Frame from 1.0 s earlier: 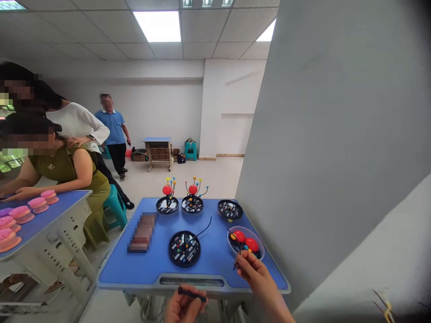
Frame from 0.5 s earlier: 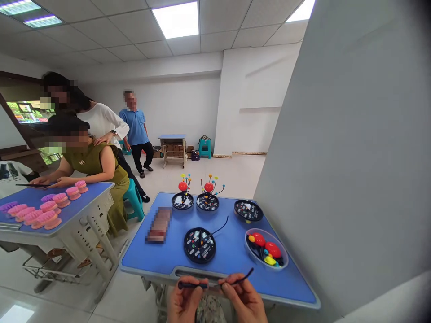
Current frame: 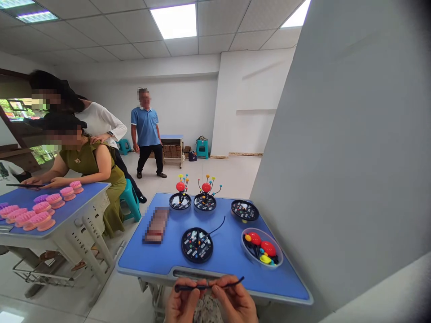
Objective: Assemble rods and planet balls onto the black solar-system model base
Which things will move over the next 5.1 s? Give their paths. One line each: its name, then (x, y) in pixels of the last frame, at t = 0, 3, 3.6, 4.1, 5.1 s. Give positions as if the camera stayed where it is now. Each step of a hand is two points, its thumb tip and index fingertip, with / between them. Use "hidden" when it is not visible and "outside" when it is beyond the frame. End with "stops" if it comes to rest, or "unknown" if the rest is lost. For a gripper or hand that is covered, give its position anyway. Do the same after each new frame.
thick black connector rod: (190, 288) (202, 285) (190, 238) (196, 235) (197, 237)
thin curved black rod: (231, 284) (234, 281) (199, 224) (200, 220) (203, 220)
left hand: (196, 286)/(192, 284) (204, 281)/(206, 277) (195, 232)/(196, 232) (200, 229)/(200, 230) (196, 237)/(196, 239)
right hand: (215, 284)/(216, 281) (222, 281)/(218, 281) (232, 272)/(227, 261) (231, 274)/(224, 267) (251, 254)/(245, 250)

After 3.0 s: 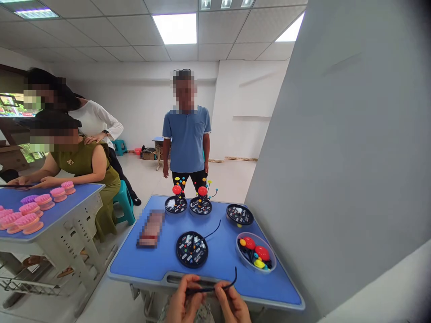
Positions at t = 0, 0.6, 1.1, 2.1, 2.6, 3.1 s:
thick black connector rod: (197, 291) (185, 242) (191, 239) (192, 241) (193, 241) (196, 240)
thin curved black rod: (228, 286) (195, 227) (196, 224) (199, 223) (198, 224) (203, 225)
left hand: (198, 287)/(200, 282) (190, 236)/(191, 235) (195, 233)/(195, 234) (191, 241)/(191, 243) (191, 242)/(192, 241) (193, 245)/(189, 234)
right hand: (217, 286)/(212, 286) (227, 277)/(222, 266) (226, 279)/(219, 271) (245, 259)/(240, 254) (255, 256)/(251, 262) (257, 252)/(251, 256)

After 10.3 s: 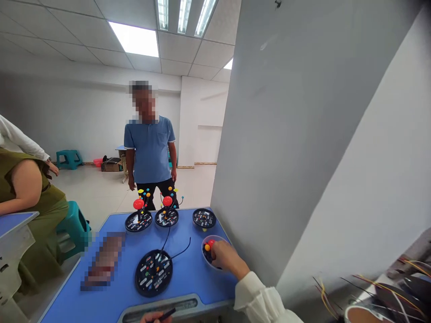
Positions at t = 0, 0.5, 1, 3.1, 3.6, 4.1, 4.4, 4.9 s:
thick black connector rod: hidden hidden hidden hidden hidden hidden (162, 314) outside
thin curved black rod: hidden hidden (219, 249) (220, 247) (214, 249) (204, 251) (182, 288) (171, 319)
right hand: (208, 258)/(212, 258) (216, 265)/(216, 265) (222, 252)/(228, 254) (219, 251)/(227, 258) (212, 252)/(218, 254) (208, 250)/(206, 251) (191, 289)/(185, 290) (182, 311)/(180, 307)

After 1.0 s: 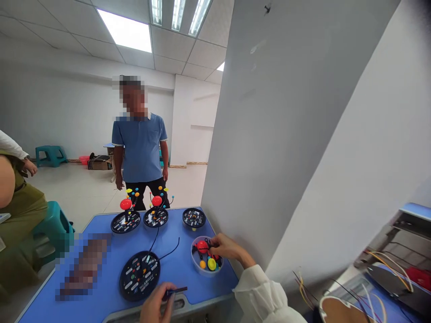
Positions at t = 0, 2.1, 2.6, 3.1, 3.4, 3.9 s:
thick black connector rod: hidden hidden hidden hidden (146, 318) outside
thin curved black rod: (207, 248) (208, 246) (202, 248) (192, 251) (168, 289) (156, 322)
right hand: (210, 251)/(215, 253) (207, 250)/(214, 256) (200, 251)/(206, 253) (195, 250)/(194, 250) (177, 291)/(171, 292) (167, 314)/(165, 310)

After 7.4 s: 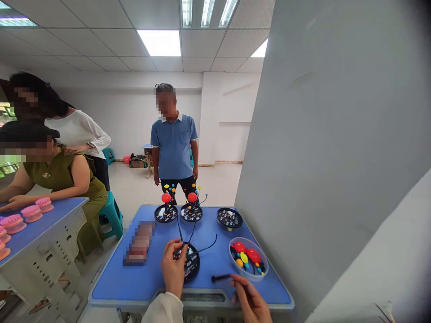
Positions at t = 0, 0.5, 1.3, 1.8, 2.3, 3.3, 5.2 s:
thick black connector rod: (222, 277) (222, 277) (222, 277) (222, 277) (222, 277) hidden (188, 299)
thin curved black rod: (180, 227) (181, 226) (180, 228) (179, 228) (177, 228) (172, 236) (172, 236)
left hand: (186, 242)/(184, 244) (187, 247)/(188, 247) (188, 245)/(188, 248) (185, 249)/(186, 247) (186, 238)/(187, 248) (177, 251)/(174, 247) (179, 294)/(185, 299)
right hand: (235, 281)/(229, 274) (236, 283)/(230, 276) (231, 280)/(225, 274) (188, 246)/(184, 242) (186, 249)/(182, 246) (200, 260)/(195, 251) (223, 274)/(216, 273)

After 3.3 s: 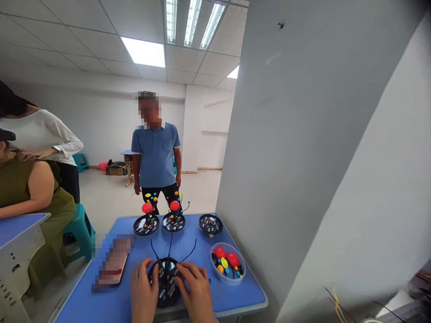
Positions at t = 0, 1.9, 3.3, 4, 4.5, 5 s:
thick black connector rod: hidden (170, 318) outside outside (168, 317) (169, 309)
thin curved black rod: hidden (201, 290) (190, 318) (191, 320) (191, 310) (193, 301)
left hand: (158, 266)/(155, 261) (158, 315)/(165, 319) outside (165, 322)/outside (160, 316)/(161, 312) (161, 307)/(163, 304)
right hand: (182, 273)/(176, 263) (204, 283)/(198, 284) (185, 313)/(180, 316) (184, 316)/(179, 322) (187, 307)/(182, 307) (187, 296)/(183, 299)

